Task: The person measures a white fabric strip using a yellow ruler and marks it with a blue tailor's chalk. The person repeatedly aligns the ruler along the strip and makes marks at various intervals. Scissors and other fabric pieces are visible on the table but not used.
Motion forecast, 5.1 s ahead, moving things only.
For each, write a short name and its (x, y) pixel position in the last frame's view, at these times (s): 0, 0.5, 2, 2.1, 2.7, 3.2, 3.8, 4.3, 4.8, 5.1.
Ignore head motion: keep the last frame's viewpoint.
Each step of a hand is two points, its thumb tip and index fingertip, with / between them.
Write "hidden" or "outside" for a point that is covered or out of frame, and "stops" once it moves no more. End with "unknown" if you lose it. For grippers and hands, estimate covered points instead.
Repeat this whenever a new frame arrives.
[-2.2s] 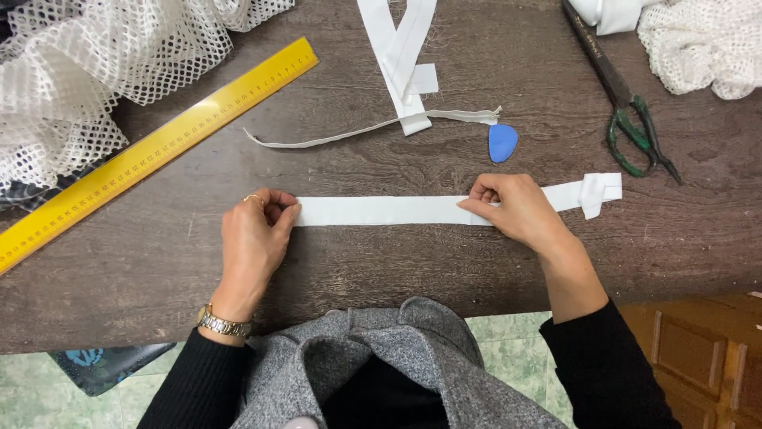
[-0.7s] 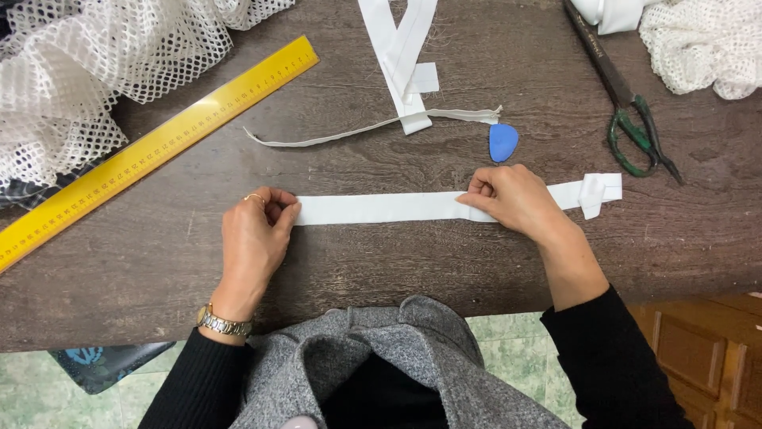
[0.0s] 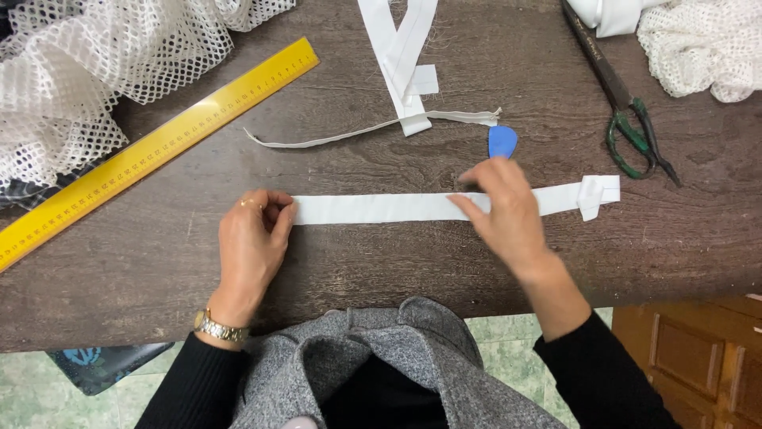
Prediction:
yellow ruler: (146, 160) (146, 160) (129, 177) (133, 181) (144, 208) (269, 251) (271, 237) stops
left hand: (291, 211)/(289, 207) (296, 241)/(306, 228) (160, 171)/(134, 147) (154, 168)/(135, 160) (144, 201)/(132, 196) (289, 266)/(287, 248) (289, 247)/(292, 237) (296, 250)/(301, 242) (343, 266)/(362, 242) (354, 262)/(380, 236)
right hand: (452, 200)/(460, 185) (426, 231)/(419, 225) (443, 201)/(440, 196) (450, 201)/(446, 196) (351, 280)/(349, 230) (417, 264)/(406, 241) (423, 246)/(423, 229) (451, 207)/(442, 199) (436, 195)/(417, 189) (431, 196)/(412, 193)

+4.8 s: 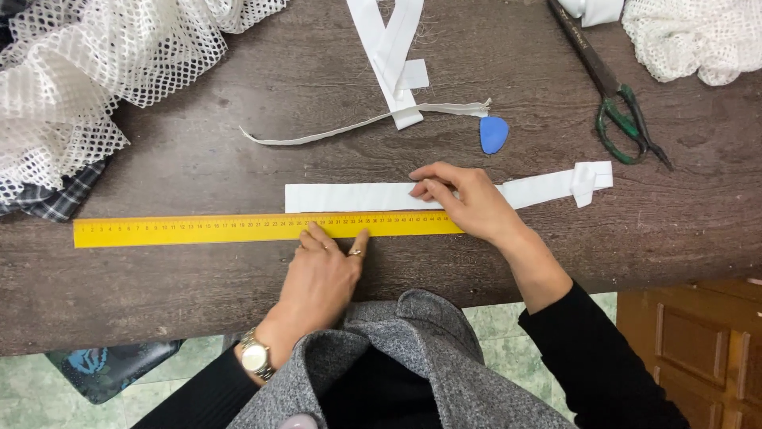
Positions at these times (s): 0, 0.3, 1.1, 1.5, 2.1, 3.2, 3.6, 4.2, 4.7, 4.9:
left hand: (342, 258)/(361, 234) (352, 254)/(377, 228) (352, 253)/(379, 227) (353, 254)/(378, 227) (353, 252)/(378, 227) (353, 252)/(376, 226) (353, 250)/(378, 227) (358, 250)/(372, 236) (349, 252)/(372, 230) (349, 252)/(376, 231)
right hand: (430, 184)/(411, 178) (425, 185)/(407, 183) (425, 181)/(411, 179) (423, 184)/(409, 183) (392, 186)/(378, 189) (376, 189)/(365, 193) (349, 189)/(339, 194) (309, 193)/(301, 198) (368, 161)/(356, 165) (415, 167)/(402, 172)

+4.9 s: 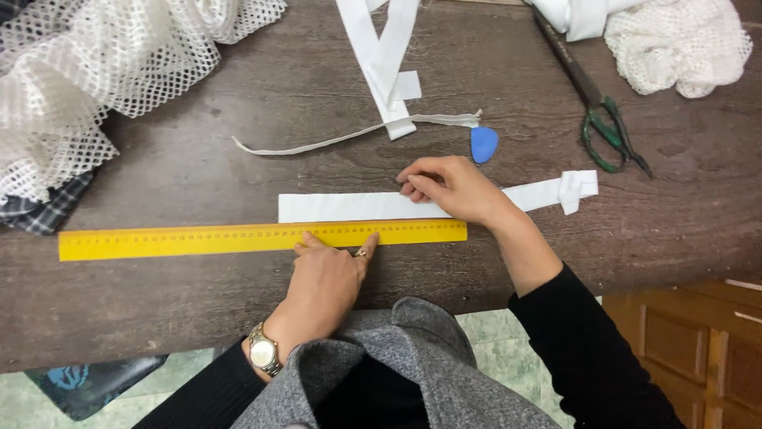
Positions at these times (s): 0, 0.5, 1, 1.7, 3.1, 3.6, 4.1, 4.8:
yellow ruler: (267, 237) (267, 237) (267, 237) (270, 238) (196, 229) (89, 127) (196, 206) (209, 212)
blue tailor's chalk: (483, 144) (483, 144) (483, 144) (486, 146) (390, 251) (381, 181) (487, 184) (471, 188)
left hand: (345, 263)/(371, 240) (346, 260)/(376, 236) (350, 260)/(378, 241) (254, 257)/(249, 226) (227, 221)/(206, 219) (122, 69)/(77, 20) (250, 204)/(251, 187) (279, 209)/(278, 195)
right hand: (412, 179)/(398, 183) (415, 194)/(403, 198) (339, 200)/(330, 204) (498, 139)/(499, 135) (388, 257)/(387, 250) (377, 186)/(380, 176) (485, 182)/(492, 183) (469, 187)/(473, 183)

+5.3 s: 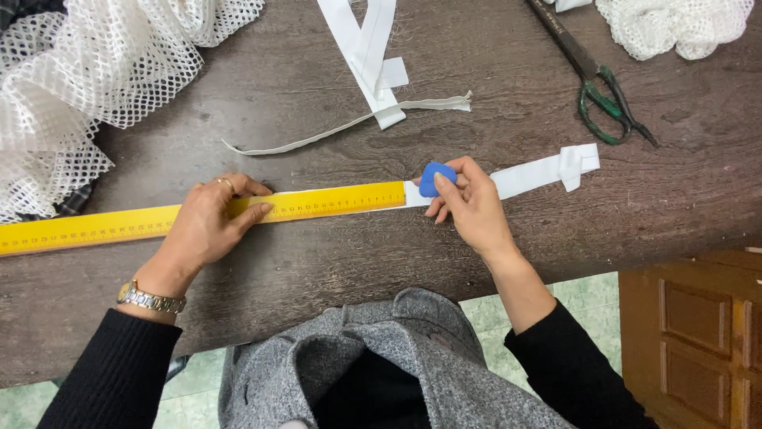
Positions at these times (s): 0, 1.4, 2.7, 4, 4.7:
blue tailor's chalk: (437, 180) (437, 177) (417, 194) stops
large white mesh fabric: (77, 92) (77, 92) (77, 92) (77, 92) (39, 53)
dark plaid fabric: (17, 26) (17, 26) (17, 26) (17, 26) outside
left hand: (269, 208)/(268, 194) (269, 209)/(267, 196) (270, 219)/(267, 197) (95, 200)/(72, 170) outside
right hand: (436, 177)/(436, 174) (436, 171)/(434, 173) (416, 189)/(415, 188) (413, 191)/(420, 197) (409, 191)/(417, 194)

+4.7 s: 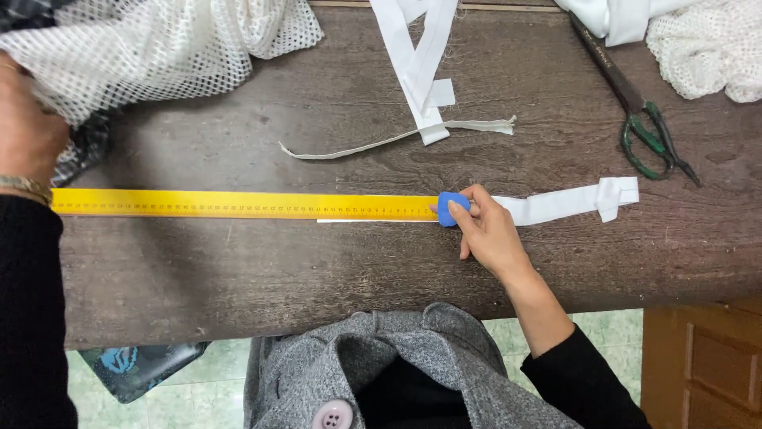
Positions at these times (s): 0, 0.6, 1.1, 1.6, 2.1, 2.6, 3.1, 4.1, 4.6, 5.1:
blue tailor's chalk: (454, 210) (455, 209) (457, 207) (458, 208) (457, 208) (458, 207) (499, 193) (482, 200) (481, 199) (470, 203)
large white mesh fabric: (137, 54) (149, 71) (174, 82) (178, 78) (164, 75) stops
dark plaid fabric: (81, 145) (116, 147) stops
left hand: (67, 102)/(34, 57) (244, 189)/(234, 154) (277, 225)/(295, 193) (258, 216)/(264, 172) (224, 200)/(237, 169) (268, 226)/(282, 197) (266, 227)/(285, 191) (269, 222)/(290, 190) (270, 219)/(290, 191) (267, 227)/(289, 194)
right hand: (451, 206)/(457, 210) (458, 207)/(456, 209) (456, 203)/(454, 204) (456, 203)/(462, 211) (454, 203)/(461, 212) (458, 203)/(456, 204) (498, 187)/(500, 197) (483, 194)/(485, 203) (480, 194)/(483, 204) (470, 199)/(475, 205)

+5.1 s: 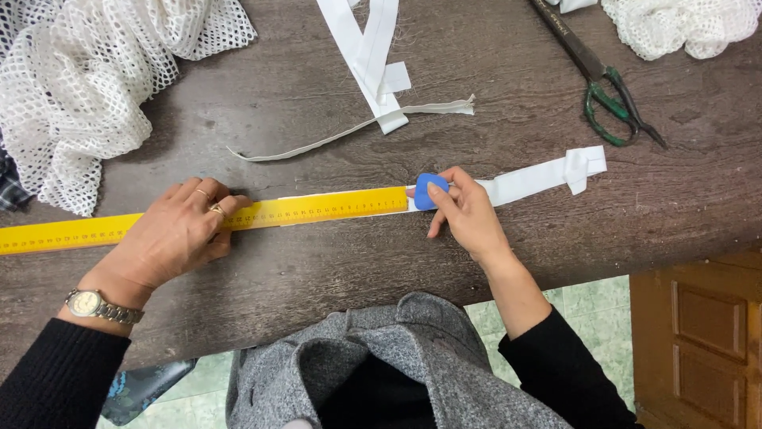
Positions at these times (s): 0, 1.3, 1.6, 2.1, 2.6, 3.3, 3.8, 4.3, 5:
blue tailor's chalk: (431, 191) (423, 197) (424, 196) (423, 195) (447, 181) (443, 184) (436, 184) (423, 191) (415, 187)
left hand: (224, 237)/(243, 200) (226, 239)/(243, 201) (226, 239)/(244, 200) (225, 239)/(245, 202) (226, 239)/(244, 202) (225, 241)/(244, 201) (281, 232)/(296, 212) (388, 236)/(404, 214) (389, 234)/(399, 212)
right hand: (429, 187)/(436, 193) (422, 192)/(430, 198) (422, 191)/(426, 198) (422, 189)/(429, 197) (447, 176)/(451, 184) (443, 184)/(444, 183) (436, 187)/(441, 184) (423, 195)/(429, 181) (416, 188)/(420, 169)

